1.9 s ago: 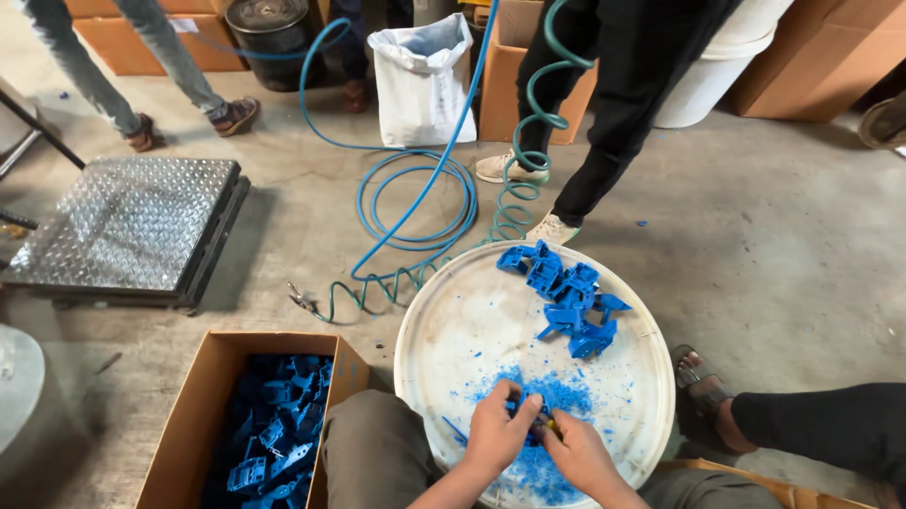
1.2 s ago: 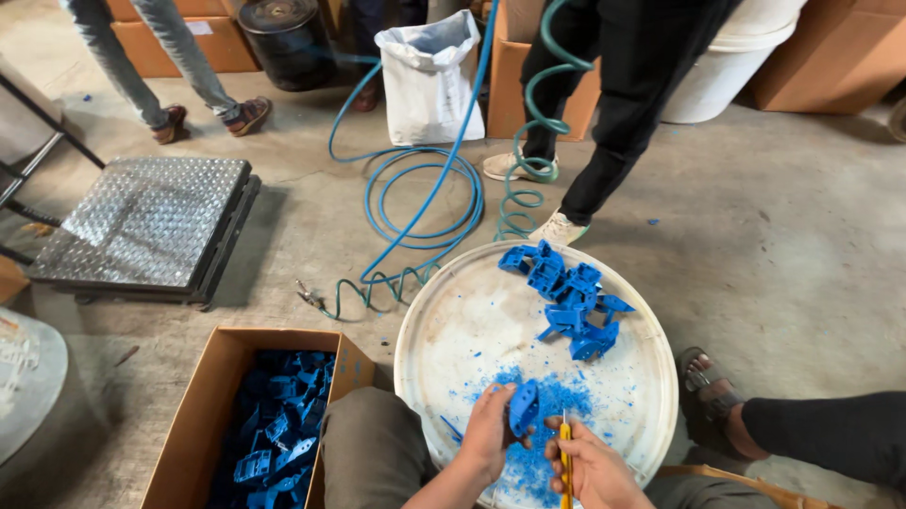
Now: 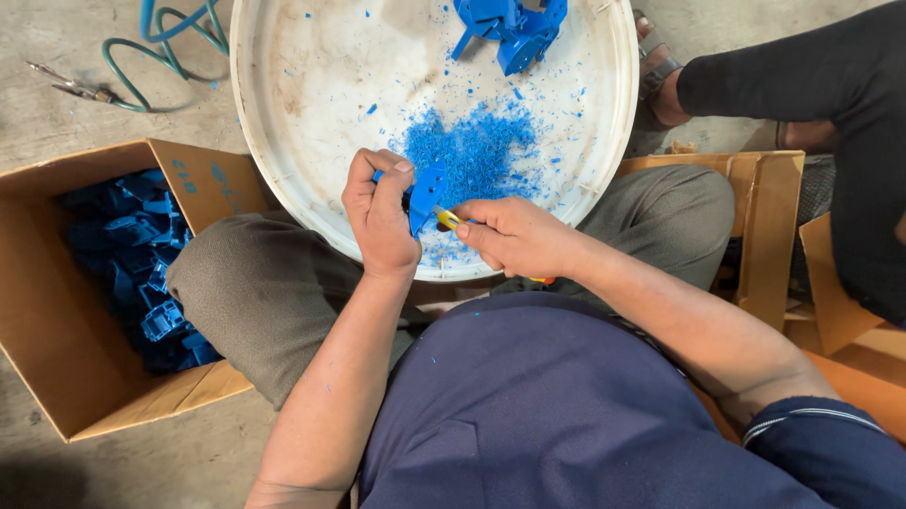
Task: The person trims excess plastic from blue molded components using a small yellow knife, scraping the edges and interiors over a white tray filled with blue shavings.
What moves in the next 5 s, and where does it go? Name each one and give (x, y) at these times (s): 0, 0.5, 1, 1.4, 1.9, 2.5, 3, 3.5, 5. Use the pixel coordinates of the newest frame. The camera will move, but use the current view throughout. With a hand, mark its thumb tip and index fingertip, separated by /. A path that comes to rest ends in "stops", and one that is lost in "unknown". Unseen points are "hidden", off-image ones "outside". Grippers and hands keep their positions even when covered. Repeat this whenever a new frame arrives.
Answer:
blue molded plastic component: (422, 197) (425, 194) (427, 192) (430, 185) (461, 175) (438, 202) (460, 218) (461, 217) (465, 201)
small yellow utility knife: (452, 221) (461, 215) (465, 212) (457, 208) (482, 215) (508, 221) (496, 231) (499, 228) (502, 201)
left hand: (402, 169)/(397, 182) (403, 168)/(400, 180) (406, 169)/(401, 180) (402, 172)/(400, 181) (470, 161)/(463, 166) (444, 188)/(440, 178) (439, 185)/(433, 202) (439, 190)/(435, 202) (450, 185)/(444, 181)
right hand: (462, 232)/(451, 238) (473, 234)/(460, 213) stops

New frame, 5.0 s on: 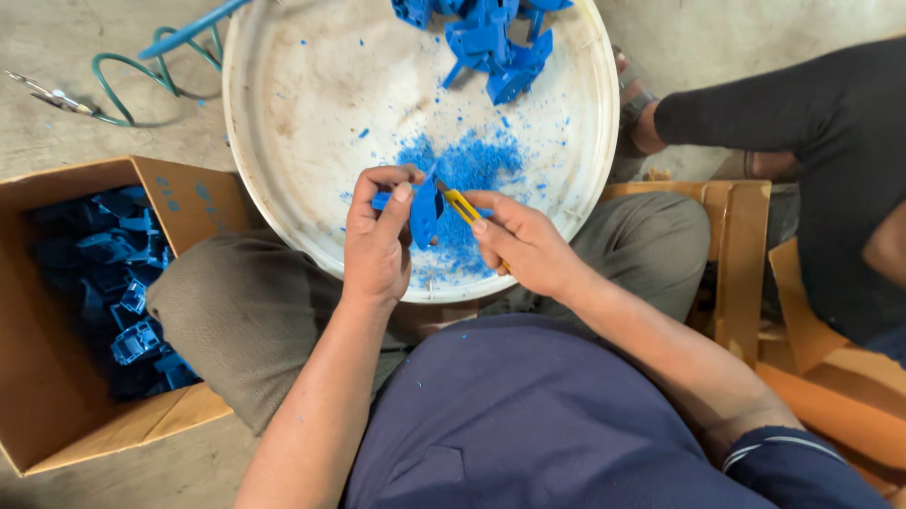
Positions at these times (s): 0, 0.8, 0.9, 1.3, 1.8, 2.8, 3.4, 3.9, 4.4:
blue molded plastic component: (423, 209) (415, 224) (411, 225) (413, 228) (444, 223) (417, 225) (437, 226) (425, 221) (424, 220)
small yellow utility knife: (464, 209) (444, 260) (443, 259) (444, 257) (469, 198) (467, 226) (459, 240) (450, 231) (448, 230)
left hand: (406, 192)/(401, 188) (402, 199)/(394, 209) (400, 198)/(392, 208) (400, 203)/(390, 214) (439, 208)/(439, 205) (446, 268)/(429, 204) (456, 266)/(449, 215) (464, 247)/(440, 205) (466, 245)/(436, 206)
right hand: (477, 227)/(457, 205) (459, 275)/(439, 256) (459, 275)/(443, 257) (463, 275)/(447, 254) (460, 226)/(466, 229) (480, 234)/(469, 215) (474, 248)/(471, 233) (475, 247)/(466, 224) (467, 246)/(461, 222)

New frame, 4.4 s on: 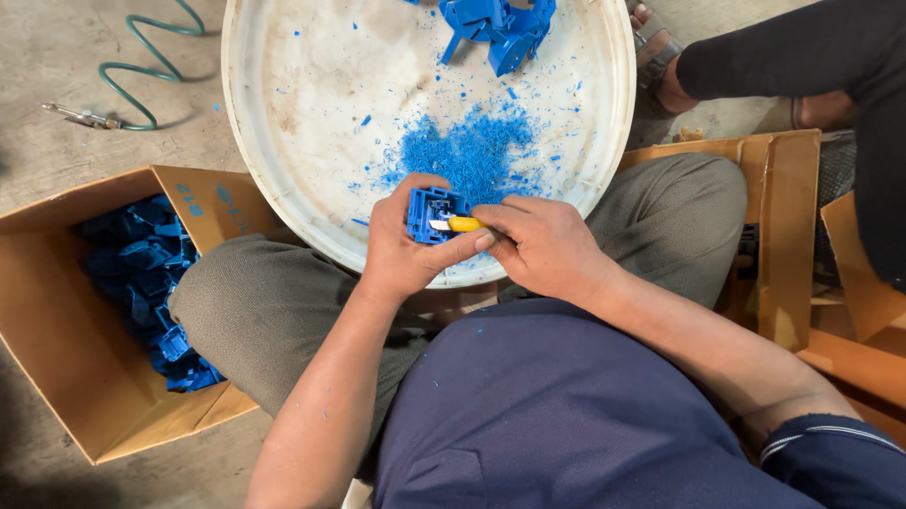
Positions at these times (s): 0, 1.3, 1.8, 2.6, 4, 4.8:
left hand: (484, 239)/(450, 198) (489, 254)/(457, 203) (489, 245)/(455, 201) (466, 232)/(446, 193) (467, 237)/(452, 202) (491, 223)/(444, 192)
right hand: (485, 239)/(478, 214) (485, 239)/(482, 222) (492, 241)/(484, 219) (487, 223)/(499, 229) (484, 225)/(497, 229) (489, 226)/(470, 202)

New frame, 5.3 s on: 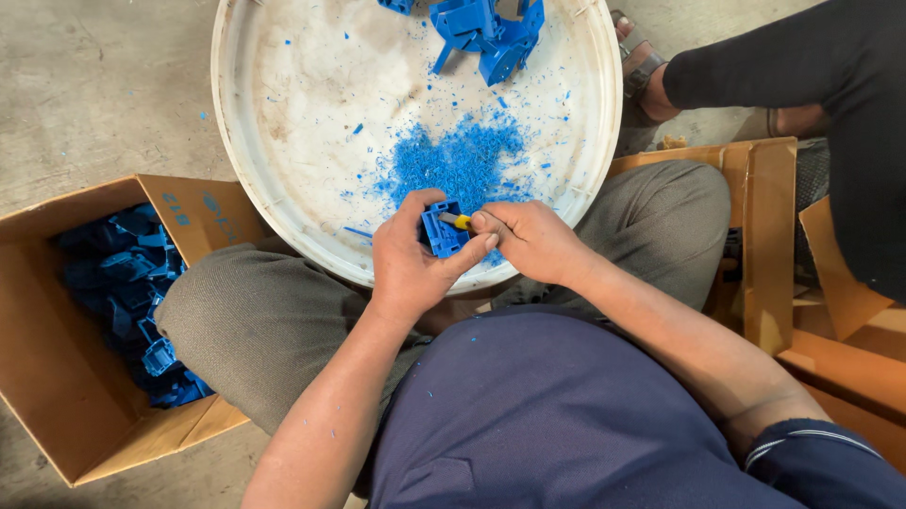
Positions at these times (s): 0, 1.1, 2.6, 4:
blue molded plastic component: (444, 228) (445, 228) (498, 216) (464, 188)
small yellow utility knife: (462, 222) (461, 221) (554, 214) (507, 190)
left hand: (491, 239)/(442, 199) (491, 236)/(447, 200) (543, 247)/(520, 184) (504, 223)/(475, 170)
right hand: (477, 222)/(484, 236) (480, 224)/(490, 237) (548, 227)/(530, 198) (521, 198)/(514, 181)

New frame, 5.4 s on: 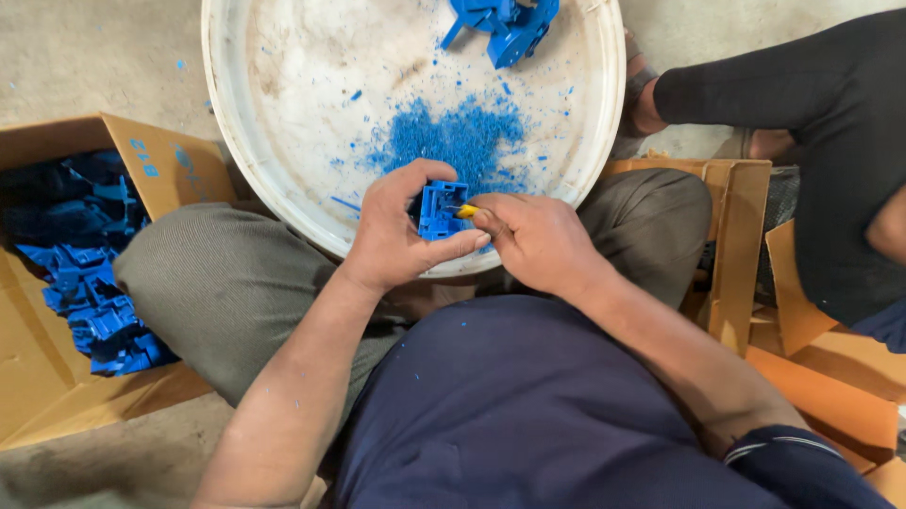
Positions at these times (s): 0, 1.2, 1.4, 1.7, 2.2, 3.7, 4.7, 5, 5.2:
small yellow utility knife: (469, 211) (480, 211) (481, 223) (484, 223) (475, 222) (480, 207) (468, 218) (485, 228) (517, 192)
left hand: (483, 238)/(452, 183) (475, 254)/(454, 186) (474, 260)/(459, 193) (478, 262)/(465, 197) (481, 253)/(466, 196) (491, 233)/(451, 178) (489, 249)/(460, 188) (484, 259)/(462, 192) (485, 248)/(458, 177)
right hand: (477, 218)/(470, 208) (488, 223)/(484, 204) (488, 235)/(486, 213) (485, 236)/(488, 212) (488, 237)/(483, 209) (486, 227)/(486, 202) (478, 222)/(487, 231) (498, 228)/(503, 235) (506, 203)/(510, 212)

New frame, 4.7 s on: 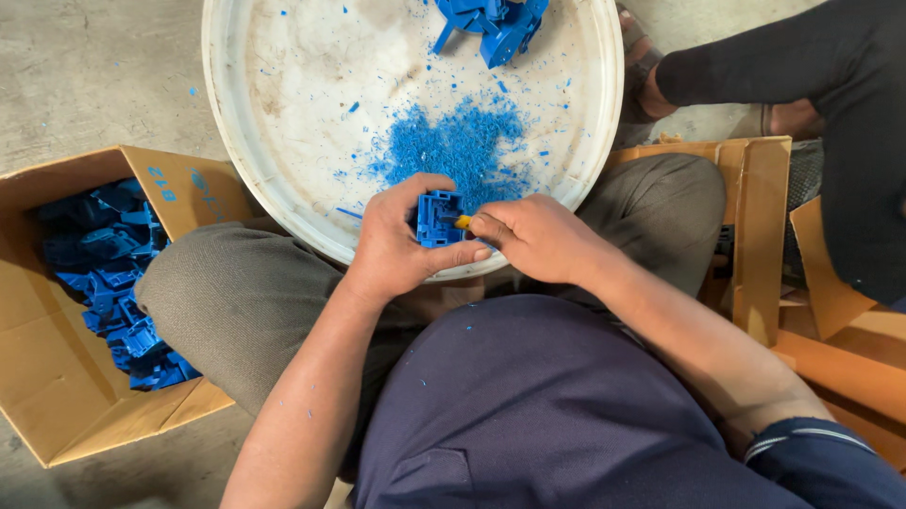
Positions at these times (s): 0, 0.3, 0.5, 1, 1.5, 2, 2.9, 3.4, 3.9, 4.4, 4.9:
blue molded plastic component: (439, 219) (438, 219) (436, 211) (428, 208) (423, 184) (442, 181) (406, 177) (414, 191) (405, 167) (433, 192) (444, 200)
small yellow utility knife: (464, 222) (482, 231) (512, 193) (517, 179) (516, 180) (484, 174) (472, 173) (460, 184) (470, 189) (480, 194) (481, 204)
left hand: (484, 253)/(451, 193) (479, 263)/(454, 198) (479, 253)/(449, 183) (438, 237)/(413, 200) (462, 214)/(420, 151) (465, 211)/(440, 154) (374, 130)/(407, 127) (381, 145)/(411, 146) (360, 121)/(393, 133) (403, 125)/(425, 143) (429, 134)/(445, 155)
right hand: (474, 225)/(484, 234) (494, 230)/(501, 237) (501, 205)/(507, 213) (502, 196)/(496, 189) (497, 201)/(494, 191) (457, 187)/(462, 136) (475, 185)/(459, 166) (463, 188)/(470, 194) (454, 218)/(452, 205) (444, 218)/(466, 189) (440, 220)/(483, 213)

